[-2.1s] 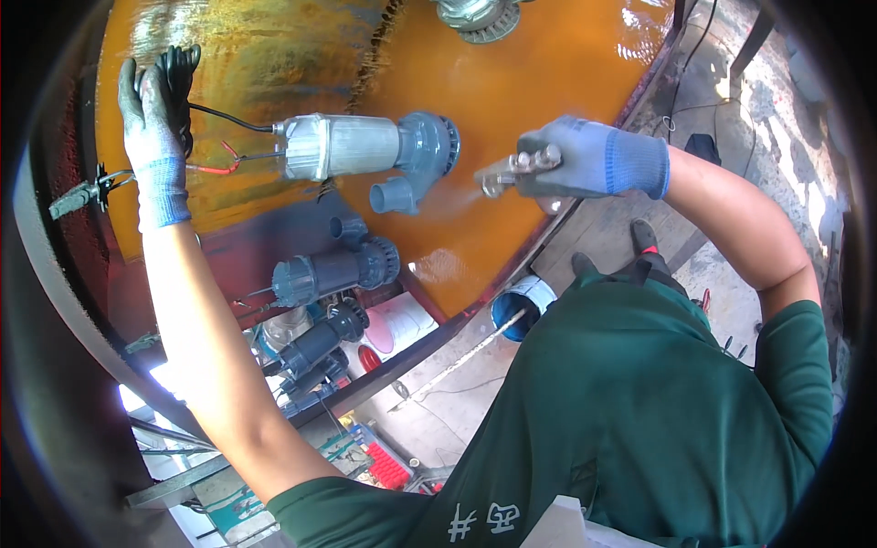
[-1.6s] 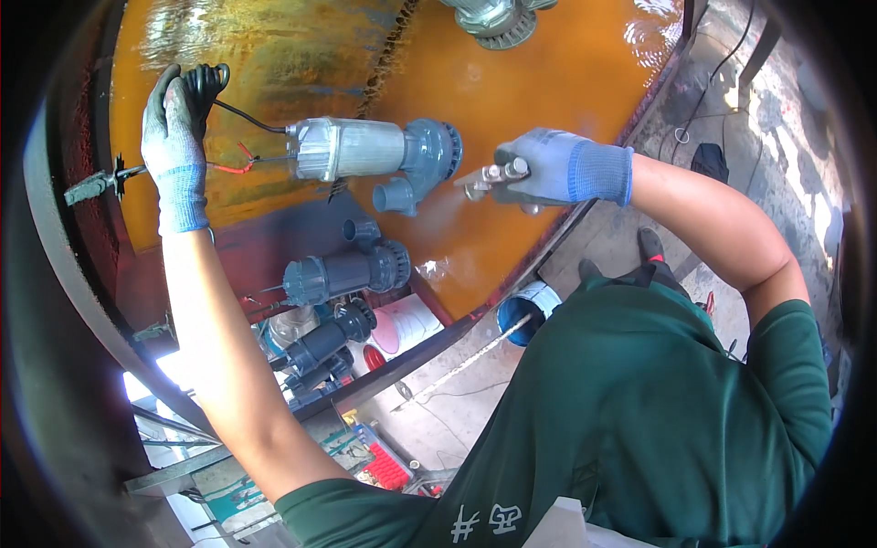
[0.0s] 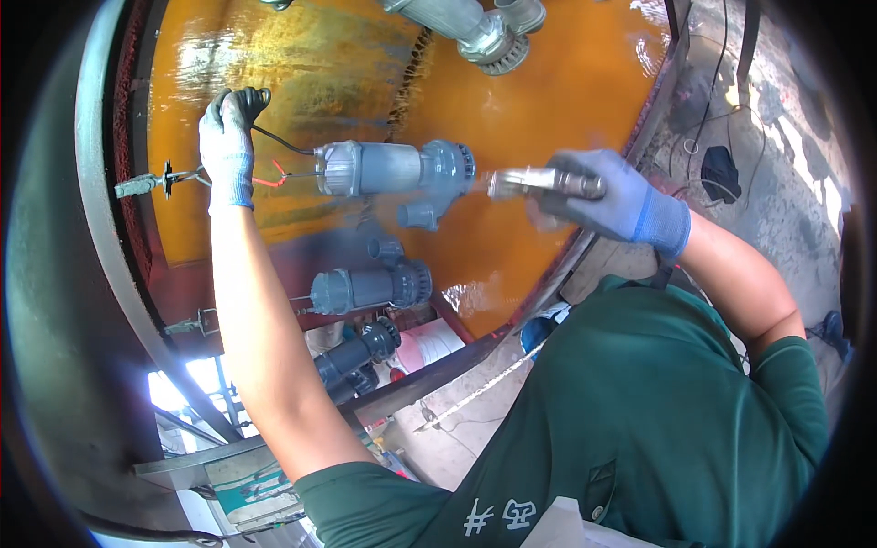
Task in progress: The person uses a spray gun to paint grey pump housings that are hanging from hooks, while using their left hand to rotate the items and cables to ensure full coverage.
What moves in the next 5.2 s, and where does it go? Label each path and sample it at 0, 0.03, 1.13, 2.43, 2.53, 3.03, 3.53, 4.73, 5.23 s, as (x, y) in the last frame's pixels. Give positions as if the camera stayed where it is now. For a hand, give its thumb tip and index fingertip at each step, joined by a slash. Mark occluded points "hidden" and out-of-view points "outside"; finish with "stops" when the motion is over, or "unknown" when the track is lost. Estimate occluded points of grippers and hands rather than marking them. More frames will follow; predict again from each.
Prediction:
metal spray gun: (537, 182) (544, 171) (579, 160) (572, 133) (567, 140) (558, 166) (577, 154) (578, 156) (591, 127)
grey pump housing: (395, 170) (395, 169) (398, 168) (403, 152) (403, 154) (405, 162) (406, 156) (395, 172) (404, 156)
bundled black power cable: (249, 104) (250, 102) (234, 120) (228, 157) (228, 158) (228, 160) (228, 163) (217, 188) (223, 185)
left hand: (232, 92)/(239, 83) (231, 93)/(238, 82) (210, 110)/(213, 101) (210, 229)/(205, 218) (213, 232)/(208, 221) (212, 237)/(203, 228) (213, 239)/(209, 228) (216, 260)/(210, 250) (204, 229)/(170, 228)
right hand: (547, 211)/(554, 199) (547, 205)/(554, 194) (576, 172)/(578, 176) (572, 157)/(571, 155) (563, 159)/(566, 159) (559, 190)/(564, 186) (575, 163)/(574, 170) (583, 167)/(587, 166) (590, 139)/(585, 140)

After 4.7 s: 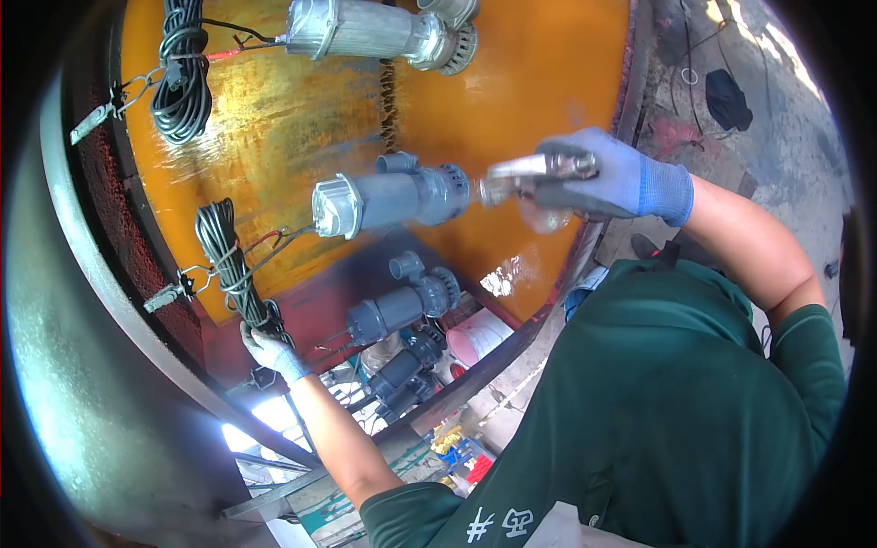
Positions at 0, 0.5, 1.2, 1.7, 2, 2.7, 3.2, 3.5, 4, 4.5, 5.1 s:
metal spray gun: (534, 175) (543, 134) (562, 151) (555, 183) (562, 150) (549, 152) (550, 177) (553, 183) (528, 150) (529, 226) (548, 139)
bundled black power cable: (233, 267) (234, 275) (242, 273) (252, 298) (258, 309) (256, 301) (254, 293) (249, 288) (241, 269) (233, 253) (232, 249)
left hand: (252, 330)/(246, 322) (231, 318)/(203, 325) (214, 273)/(206, 254) (222, 306)/(221, 285) (227, 325)/(227, 303) (249, 324)/(245, 306) (253, 324)/(250, 308) (250, 337)/(249, 324) (247, 320)/(249, 315) (254, 308)/(253, 305) (259, 309)/(253, 304)
right hand: (541, 190)/(550, 181) (542, 154)/(543, 149) (559, 164)/(560, 166) (560, 204)/(559, 202) (563, 164)/(563, 163) (550, 174)/(551, 171) (557, 209)/(567, 197) (557, 204)/(567, 195) (532, 182)/(546, 170) (549, 244)/(557, 220) (554, 164)/(562, 147)

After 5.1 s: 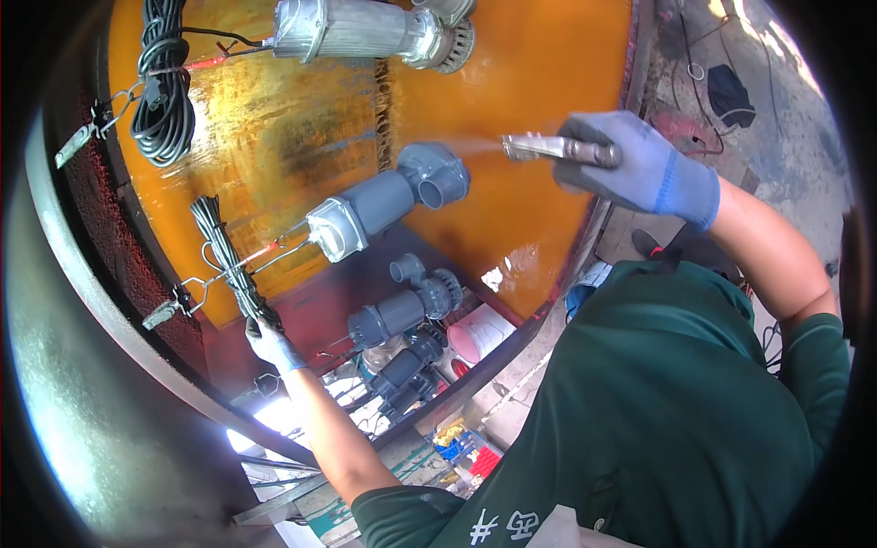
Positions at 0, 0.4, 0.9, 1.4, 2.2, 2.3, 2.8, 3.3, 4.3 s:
metal spray gun: (556, 149) (552, 178) (541, 189) (408, 155) (353, 263) (317, 249) (250, 251) (223, 252) (215, 252)
grey pump housing: (386, 200) (384, 197) (386, 201) (366, 232) (353, 256) stops
bundled black power cable: (229, 260) (229, 262) (234, 276) (244, 332) (228, 351) stops
left hand: (259, 317)/(254, 311) (262, 317)/(253, 311) (262, 324)/(256, 320) (269, 326)/(252, 322) (308, 332)/(291, 333) (372, 319)/(362, 310) (588, 341)/(594, 341) (584, 331)/(590, 332) (596, 336)/(605, 339)
right hand: (563, 177)/(571, 157) (566, 209)/(571, 190) (548, 203)/(560, 178) (427, 207)/(418, 149) (376, 295)/(345, 236) (355, 287)/(319, 227) (260, 280)/(245, 232) (229, 282)/(232, 237) (215, 287)/(194, 232)

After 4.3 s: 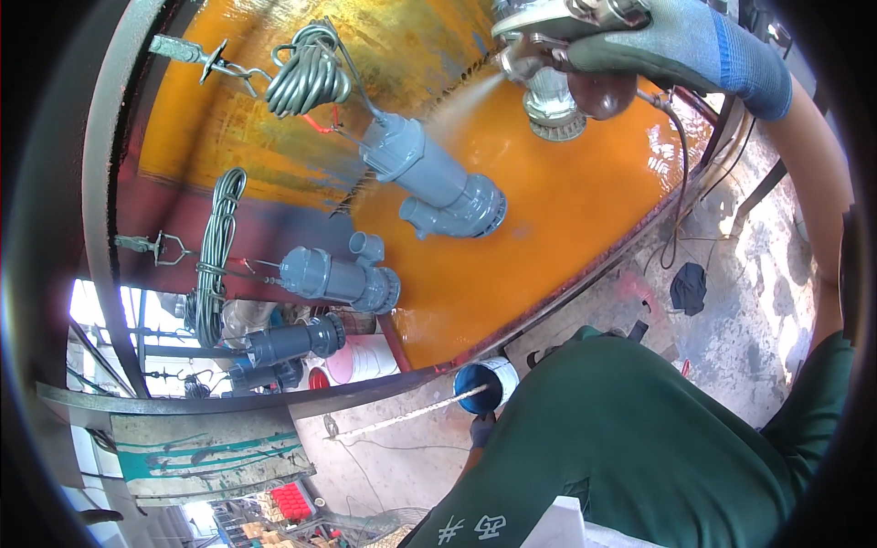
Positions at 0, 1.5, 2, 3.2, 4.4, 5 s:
metal spray gun: (567, 41) (588, 55) (601, 20) (609, 62) (493, 116) (549, 58)
bundled black power cable: (308, 75) (298, 77) (305, 77) (292, 132) (258, 150) (263, 114)
left hand: (490, 410)/(494, 417) (268, 166)/(240, 145) (248, 169)/(230, 153) (261, 129)/(265, 104) (253, 165)/(260, 137) (228, 170)/(231, 156)
right hand: (548, 48)/(514, 5) (600, 82)/(594, 71) (606, 46)/(603, 51) (618, 96)/(608, 80) (507, 149)/(485, 100) (570, 104)/(566, 81)

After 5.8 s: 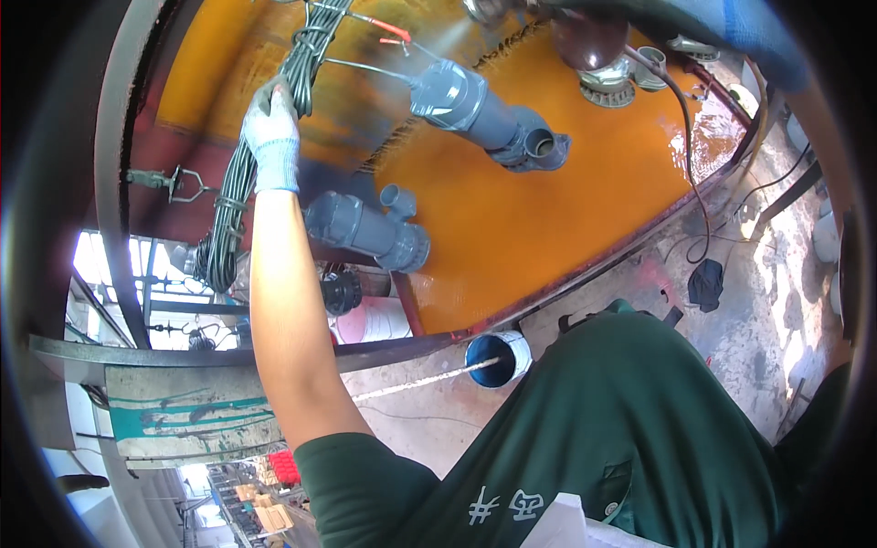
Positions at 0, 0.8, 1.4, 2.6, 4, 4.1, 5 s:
metal spray gun: (562, 16) (686, 254) (715, 306) (664, 175) (660, 191) (676, 203) (731, 351)
grey pump housing: (486, 119) (474, 129) (474, 126) (460, 132) (471, 128) stops
bundled black power cable: (314, 48) (302, 62) (312, 38) outside (318, 35) stops
left hand: (280, 89)/(278, 84) (275, 104)/(272, 95) (270, 80)/(265, 67) outside (531, 445)/(532, 448) (540, 447)/(541, 449) (539, 388)/(537, 384)
right hand: (566, 1)/(572, 4) (688, 261)/(686, 242) (715, 314)/(719, 298) (678, 192)/(676, 179) (672, 206)/(672, 185) (687, 219)/(687, 203) (726, 355)/(727, 357)

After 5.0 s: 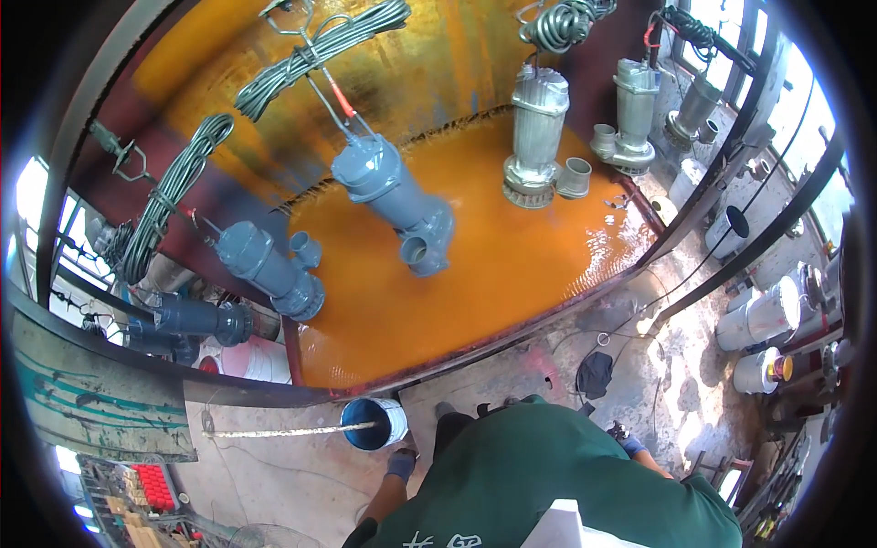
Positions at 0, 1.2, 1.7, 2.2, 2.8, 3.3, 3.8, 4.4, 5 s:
metal spray gun: (617, 432) hidden (578, 424) (595, 428) (585, 430) (593, 421) (598, 427) (600, 418) (609, 420)
grey pump housing: (271, 270) (271, 270) (267, 270) (272, 262) (276, 265) (280, 258) (277, 254) (277, 255) (288, 251)
bundled black power cable: (173, 196) (173, 196) (179, 184) (174, 194) (162, 222) (154, 217) (156, 212) (155, 211) (166, 204)
left hand: (415, 453)/(413, 449) (356, 415)/(350, 403) (160, 256)/(141, 240) (142, 251)/(112, 251) (149, 226)/(147, 211) (127, 251)/(131, 238) (137, 251)/(137, 239) (138, 251)/(137, 241) (145, 246)/(141, 240)
right hand: (612, 435)/(613, 436) (564, 392)/(567, 389) (568, 441)/(578, 429) (580, 449)/(587, 421) (572, 447)/(579, 440) (580, 440)/(586, 427) (588, 428)/(591, 437) (597, 414)/(595, 425) (607, 416)/(604, 425)

